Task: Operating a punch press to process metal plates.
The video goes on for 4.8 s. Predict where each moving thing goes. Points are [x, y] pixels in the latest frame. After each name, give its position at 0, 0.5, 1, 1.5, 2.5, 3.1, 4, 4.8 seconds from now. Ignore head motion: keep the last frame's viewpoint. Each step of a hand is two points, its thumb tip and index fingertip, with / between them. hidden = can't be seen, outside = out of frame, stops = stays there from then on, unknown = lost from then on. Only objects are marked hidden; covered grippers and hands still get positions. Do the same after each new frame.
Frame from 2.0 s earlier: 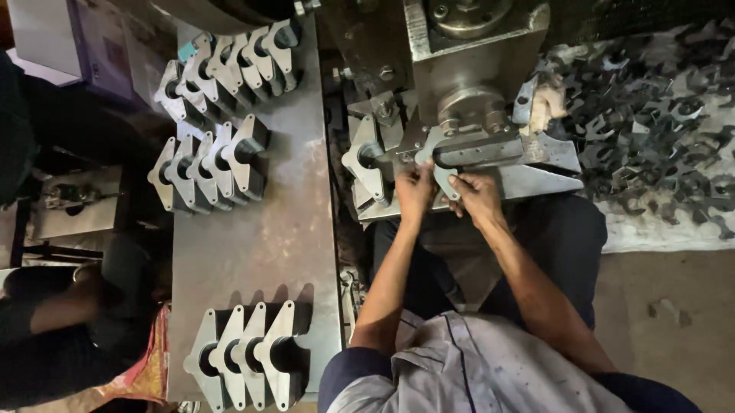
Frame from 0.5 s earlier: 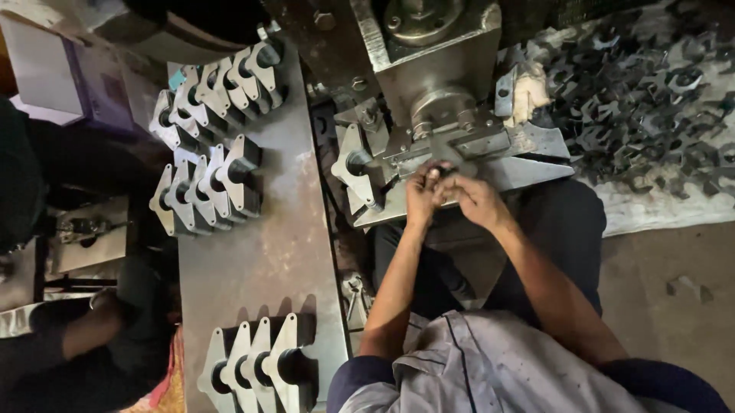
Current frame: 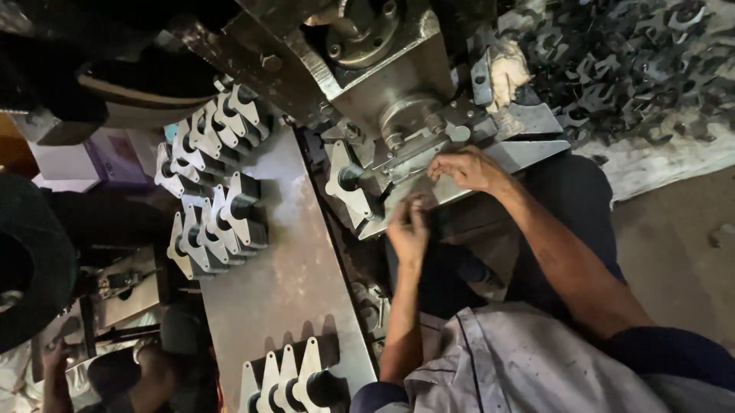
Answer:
notched steel plate: [341, 186] [341, 183] [368, 193] [409, 167] [410, 165] [422, 169] [431, 141] [447, 123]
yellowish notched steel plate: hidden hidden [334, 185] [334, 185] [334, 185] [334, 185] [334, 185] [370, 192]
left hand: [413, 202]/[417, 196] [340, 187]/[332, 205] [365, 196]/[361, 203] [407, 166]/[409, 178] [426, 211]/[418, 204] [407, 171]/[408, 166] [365, 202]/[362, 196] [361, 199]/[358, 202]
right hand: [456, 169]/[431, 171] [437, 156]/[443, 127] [509, 112]/[503, 116] [427, 183]/[427, 194] [428, 169]/[429, 181] [457, 157]/[437, 157] [440, 177]/[429, 171] [464, 143]/[457, 134]

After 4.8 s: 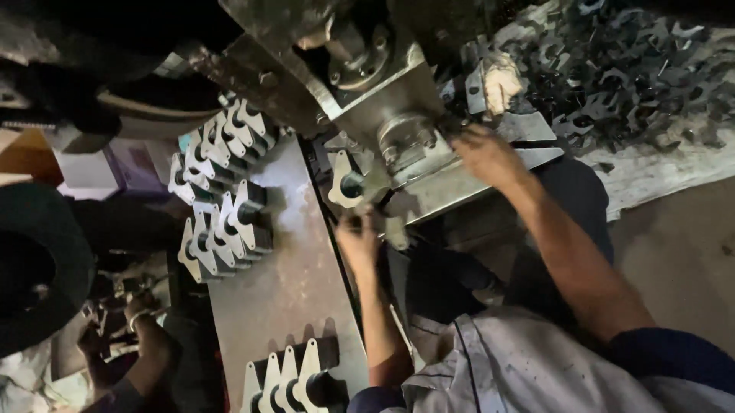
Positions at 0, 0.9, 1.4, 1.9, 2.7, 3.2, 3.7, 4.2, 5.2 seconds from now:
yellowish notched steel plate: [374, 197] [413, 165] [409, 172] [422, 173] [430, 143] [427, 155] [434, 172] [426, 224] [452, 212]
left hand: [366, 204]/[363, 208] [404, 170]/[408, 183] [423, 213]/[413, 210] [407, 175]/[405, 173] [358, 201]/[354, 196] [339, 197]/[337, 215] [469, 264]/[464, 264] [469, 256]/[462, 256] [342, 184]/[335, 188]
right hand: [465, 146]/[457, 138] [430, 182]/[428, 188] [432, 168]/[429, 182] [462, 159]/[442, 160] [438, 182]/[431, 177] [440, 177]/[439, 152] [449, 177]/[438, 167] [450, 228]/[435, 215] [471, 211]/[459, 199]

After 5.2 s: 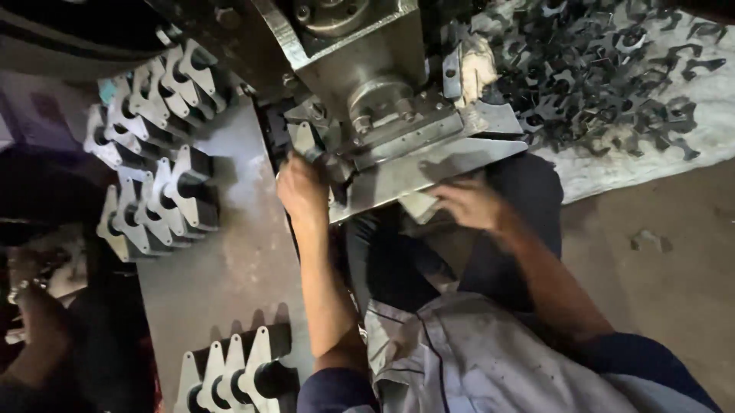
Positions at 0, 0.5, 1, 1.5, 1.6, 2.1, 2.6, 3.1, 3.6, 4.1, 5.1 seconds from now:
notched steel plate: [305, 151] [302, 172] [389, 191] [386, 164] [382, 159] [378, 155] [379, 164] [400, 155] [423, 150] [425, 127] hidden
left hand: [314, 162]/[305, 167] [297, 169]/[289, 178] [366, 178]/[366, 184] [380, 173]/[389, 186] [383, 184]/[392, 190] [410, 212]/[412, 211] [397, 207]/[390, 201] [379, 159]/[378, 156] [404, 172]/[408, 168] [326, 179]/[317, 178] [297, 176]/[297, 186]
right hand: [444, 202]/[434, 189] [479, 168]/[480, 154] [410, 201]/[403, 202] [406, 181]/[404, 187] [402, 173]/[401, 181] [399, 167]/[404, 178] [401, 166]/[397, 175] [440, 150]/[426, 135] [417, 181]/[413, 177] [421, 168]/[414, 165] [519, 113]/[492, 118]

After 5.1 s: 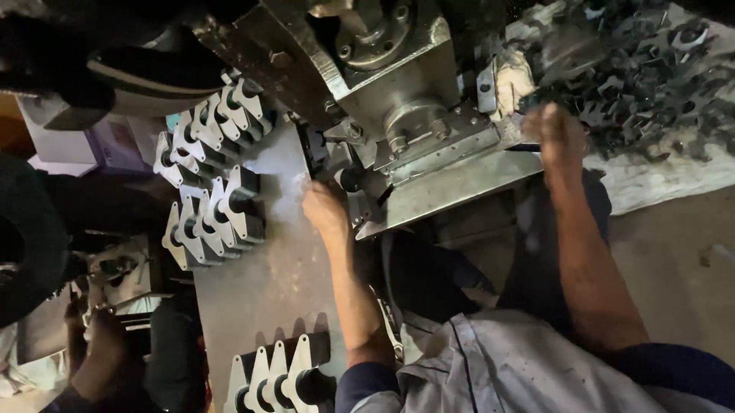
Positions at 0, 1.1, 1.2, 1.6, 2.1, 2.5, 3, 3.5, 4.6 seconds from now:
notched steel plate: [336, 178] [413, 164] [412, 162] [416, 167] [407, 167] [425, 151] [453, 125] [454, 126] hidden
notched steel plate: hidden [345, 179] [345, 179] [345, 179] [345, 179] [345, 179] [345, 179] [348, 173] [419, 167]
left hand: [329, 181]/[328, 190] [430, 210]/[428, 212] [428, 206]/[426, 209] [419, 202]/[415, 199] [393, 178]/[383, 163] [385, 191]/[385, 187] [386, 193]/[383, 186] [351, 175]/[341, 194] [413, 164]/[412, 180]
right hand: [548, 117]/[520, 122] [431, 173]/[428, 182] [430, 175]/[428, 182] [431, 154]/[407, 183] [431, 155]/[430, 155] [411, 200]/[395, 172] [458, 166]/[452, 159] [458, 164]/[452, 155] [442, 178]/[438, 191]

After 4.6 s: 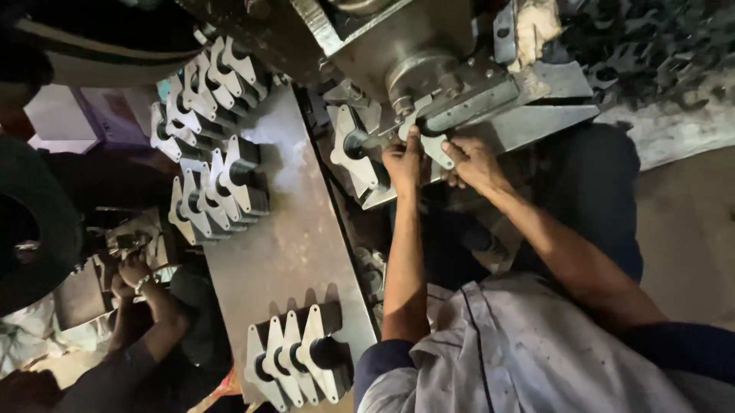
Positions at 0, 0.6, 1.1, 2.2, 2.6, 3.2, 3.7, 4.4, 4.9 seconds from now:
notched steel plate: [418, 133] [420, 129] [433, 136] [439, 107] [454, 104] hidden hidden hidden hidden
notched steel plate: [348, 153] [348, 153] [348, 153] [344, 154] [414, 162] [420, 148] [429, 143] [422, 139] [449, 102]
left hand: [412, 129]/[412, 147] [428, 156]/[404, 144] [425, 145]/[423, 134] [336, 165]/[331, 174] [406, 166]/[400, 175] [411, 135]/[409, 147] [440, 195]/[431, 191] [422, 144]/[425, 132] [394, 174]/[400, 167]
right hand: [443, 144]/[439, 157] [457, 115]/[440, 146] [443, 159]/[437, 158] [451, 133]/[444, 108] [477, 115]/[461, 97] [444, 156]/[440, 164] [444, 137]/[441, 154] [451, 163]/[446, 163] [462, 137]/[445, 137]

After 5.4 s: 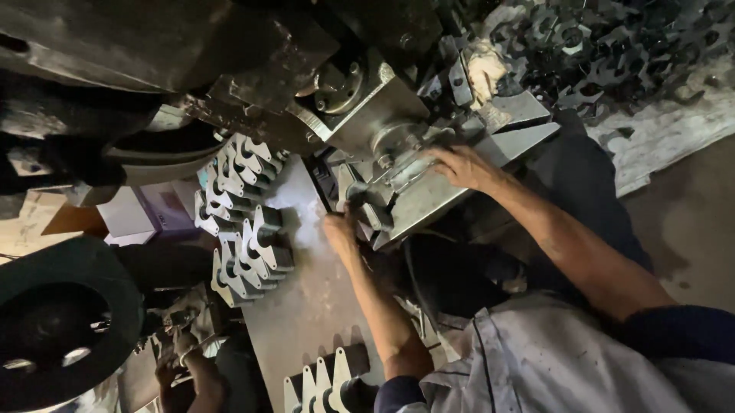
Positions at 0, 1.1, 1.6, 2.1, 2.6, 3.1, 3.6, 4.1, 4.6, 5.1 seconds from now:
notched steel plate: [348, 197] [402, 174] [400, 172] [414, 171] [410, 172] [426, 146] [417, 151] [438, 136] hidden hidden
notched steel plate: hidden [339, 206] [339, 206] [339, 206] [339, 206] [339, 206] [346, 201] [373, 209] [400, 174] [401, 176]
left hand: [348, 204]/[345, 221] [398, 171]/[402, 179] [419, 222]/[417, 222] [405, 182]/[384, 171] [411, 183]/[415, 178] [377, 216]/[378, 211] [343, 205]/[338, 220] [368, 212]/[364, 222] [387, 171]/[393, 188] [405, 203]/[410, 209]
right hand: [435, 169]/[425, 157] [424, 184]/[425, 193] [420, 181]/[420, 189] [441, 158]/[439, 170] [427, 195]/[425, 198] [429, 179]/[422, 179] [421, 173]/[418, 155] [459, 145]/[448, 144] [428, 185]/[423, 190] [418, 184]/[420, 189]

